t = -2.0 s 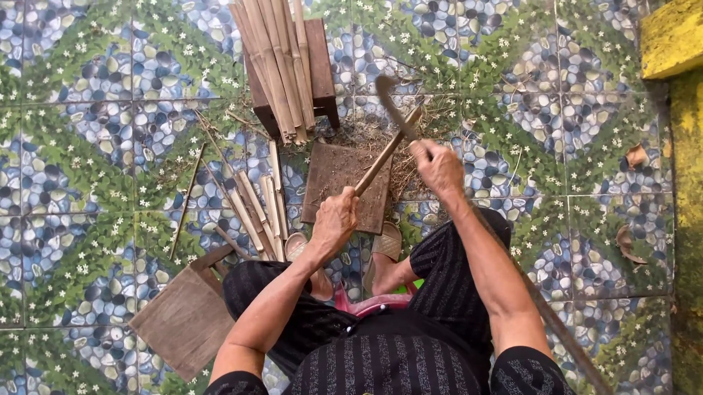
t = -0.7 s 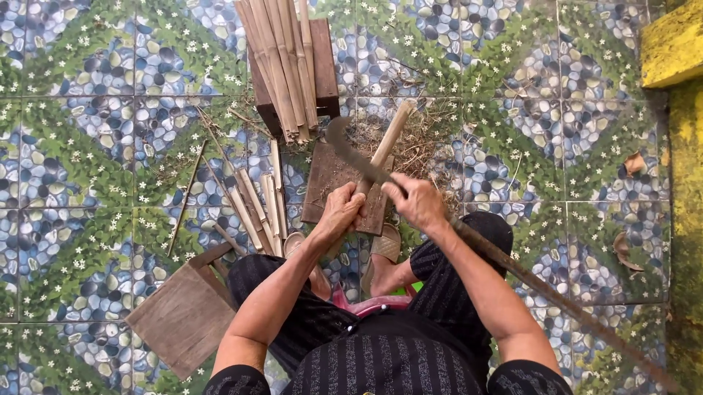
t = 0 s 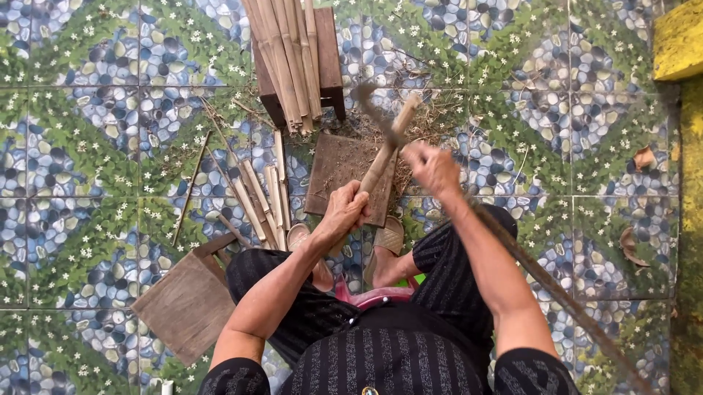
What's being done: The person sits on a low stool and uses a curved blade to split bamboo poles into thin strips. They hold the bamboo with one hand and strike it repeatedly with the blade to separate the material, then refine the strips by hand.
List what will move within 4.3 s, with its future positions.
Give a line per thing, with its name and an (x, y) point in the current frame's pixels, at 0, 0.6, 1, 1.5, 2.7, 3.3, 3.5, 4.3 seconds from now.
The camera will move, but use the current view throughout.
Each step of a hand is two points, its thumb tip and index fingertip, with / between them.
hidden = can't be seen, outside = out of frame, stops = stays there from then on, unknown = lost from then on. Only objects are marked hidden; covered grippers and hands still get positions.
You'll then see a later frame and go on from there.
flat bamboo strip: (383, 156) (384, 167) (383, 119) (375, 116) (390, 131) (389, 136) (394, 138) (366, 96)
long-handled curved blade: (494, 227) (498, 201) (473, 171) (476, 217) (479, 166) (508, 205) (505, 117) (489, 216)
left hand: (368, 194)/(368, 207) (366, 203)/(366, 210) (356, 180)/(357, 175) (349, 176)/(350, 168) (358, 181)/(361, 168) (352, 189)/(357, 173) (352, 192)/(357, 177) (346, 159)/(348, 141)
right hand: (407, 149)/(407, 149) (421, 117)/(427, 123) (441, 127)/(444, 129) (406, 166)/(412, 151) (455, 132)/(453, 135) (428, 127)/(435, 129) (493, 97)/(489, 108) (475, 133)/(450, 151)

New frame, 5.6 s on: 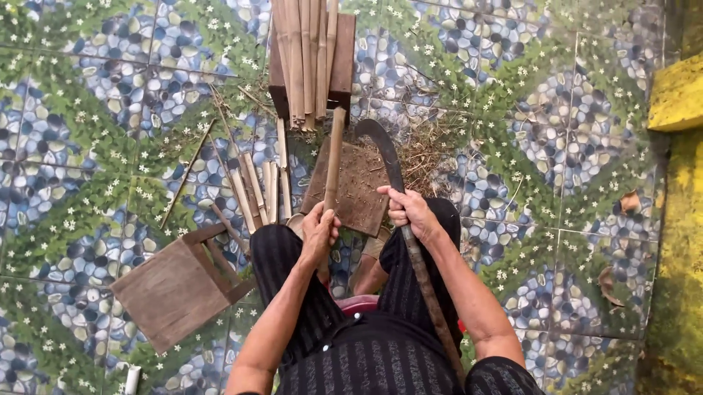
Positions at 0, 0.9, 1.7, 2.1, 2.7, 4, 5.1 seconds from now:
flat bamboo strip: (331, 187) (346, 204) (349, 223) (345, 222) (357, 229) (348, 241) (358, 239)
long-handled curved blade: (413, 248) (420, 257) (400, 222) (429, 258) (450, 240) (437, 228) (445, 237)
left hand: (331, 210)/(333, 201) (345, 226)/(350, 215) (349, 235)/(353, 224) (344, 243)/(350, 229) (344, 271)/(349, 240) (344, 260)/(349, 238) (354, 258)/(360, 236)
right hand: (390, 190)/(380, 189) (401, 208)/(396, 204) (395, 220)/(392, 211) (380, 226)/(373, 216) (409, 186)/(403, 189) (405, 187)/(400, 194) (404, 188)/(400, 195)

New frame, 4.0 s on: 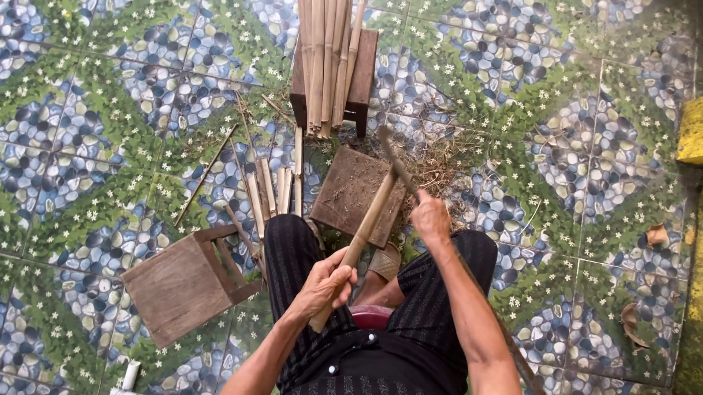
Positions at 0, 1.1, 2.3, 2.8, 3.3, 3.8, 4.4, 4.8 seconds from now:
long-handled curved blade: (448, 244) (457, 254) (453, 266) (461, 279) (457, 260) (460, 252) (460, 251) (453, 268)
left hand: (351, 266)/(357, 245) (360, 265)/(368, 244) (351, 261)/(358, 244) (348, 249)/(355, 256) (344, 260)/(353, 261) (349, 266)/(361, 263) (348, 260)/(361, 260) (349, 253)/(363, 244)
right hand: (417, 200)/(412, 207) (416, 201)/(412, 208) (396, 227)/(394, 228) (387, 244)/(385, 242) (412, 206)/(409, 214) (417, 199)/(411, 205) (413, 197)/(410, 202) (399, 236)/(392, 236)

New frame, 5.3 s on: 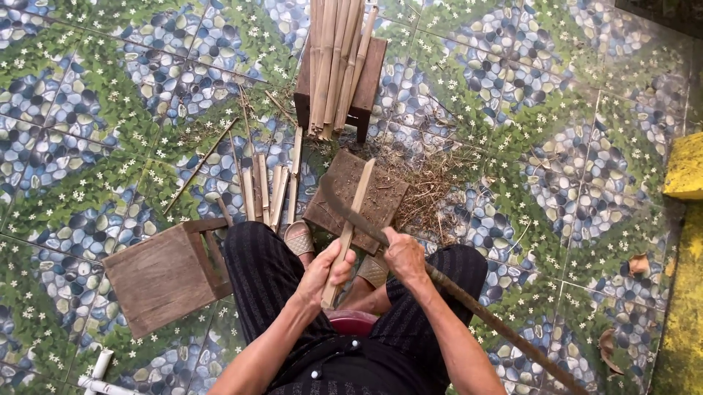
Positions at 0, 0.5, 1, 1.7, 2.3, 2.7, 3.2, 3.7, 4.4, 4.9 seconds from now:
flat bamboo strip: (348, 233) (351, 236) (355, 251) (348, 239) (351, 240) (356, 261) (355, 262) (356, 252) (357, 259) (358, 243)
long-handled curved blade: (443, 281) (442, 283) (449, 271) (443, 282) (448, 283) (456, 267) (456, 264) (456, 276) (462, 265) (465, 280)
left hand: (341, 243)/(355, 235) (345, 245)/(358, 236) (347, 260)/(357, 263) (342, 250)/(351, 248) (343, 250)/(351, 252) (345, 273)/(357, 272) (339, 273)/(351, 275) (348, 264)/(360, 252) (347, 281)/(362, 274) (347, 270)/(355, 246)
right hand: (386, 245)/(381, 244) (387, 248)/(379, 242) (404, 212)/(401, 224) (385, 238)/(383, 245) (386, 234)/(387, 244) (408, 204)/(407, 201) (419, 213)/(406, 209) (399, 226)/(399, 238) (413, 208)/(410, 219) (400, 223)/(399, 237)

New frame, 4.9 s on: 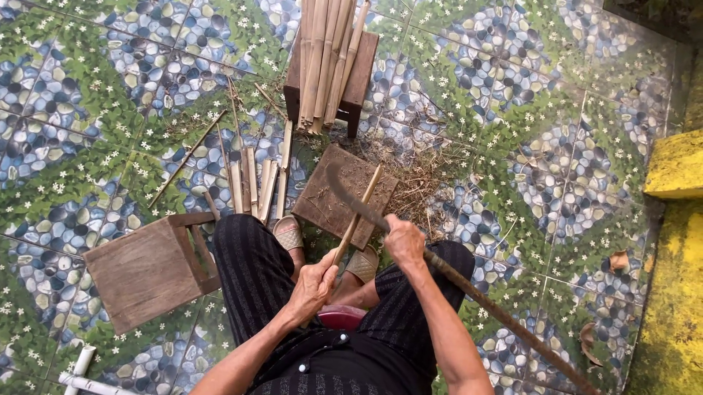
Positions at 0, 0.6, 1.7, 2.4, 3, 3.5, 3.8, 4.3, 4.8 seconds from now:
flat bamboo strip: (346, 239) (341, 253) (339, 248) (309, 198) (311, 216) (317, 223) (326, 212) stops
long-handled curved blade: (453, 275) (448, 269) (443, 271) (432, 238) (408, 254) (399, 249) (401, 247) (392, 268) (390, 256)
left hand: (336, 266)/(344, 242) (332, 269)/(343, 251) (326, 263)/(339, 258) (338, 236)/(336, 223) (365, 223)/(359, 220) (309, 216)/(318, 211) (314, 211)/(317, 207) (303, 213)/(305, 208) (314, 212)/(318, 210)
right hand: (389, 219)/(389, 233) (398, 222)/(394, 228) (394, 227)/(389, 231) (403, 209)/(406, 207) (358, 227)/(356, 216) (356, 221)/(356, 214) (368, 211)/(368, 211) (365, 211)/(353, 222) (372, 221)/(364, 222)

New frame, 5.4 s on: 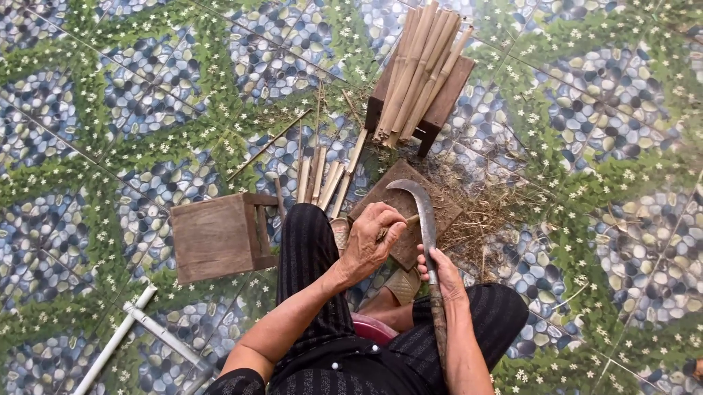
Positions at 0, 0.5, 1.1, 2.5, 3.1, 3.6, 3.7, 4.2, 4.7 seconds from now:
flat bamboo strip: (403, 224) (412, 224) (403, 226) (381, 236) (379, 238) (374, 236) (373, 238) (378, 239) (380, 243)
long-handled curved blade: (435, 290) (433, 295) (432, 297) (407, 279) stops
left hand: (403, 220)/(405, 223) (409, 222)/(405, 233) (396, 216)/(395, 228) (365, 232)/(369, 233) (365, 238)/(365, 241) (352, 228)/(354, 235) (350, 229)/(353, 236) (357, 231)/(360, 234) (369, 247)/(369, 244)
right hand: (429, 249)/(418, 246) (429, 251)/(419, 248) (423, 256)/(418, 251) (400, 258)/(396, 255) (392, 273)/(390, 264) (398, 267)/(392, 263) (398, 263)/(393, 260) (400, 273)/(390, 268) (399, 272)/(392, 269)

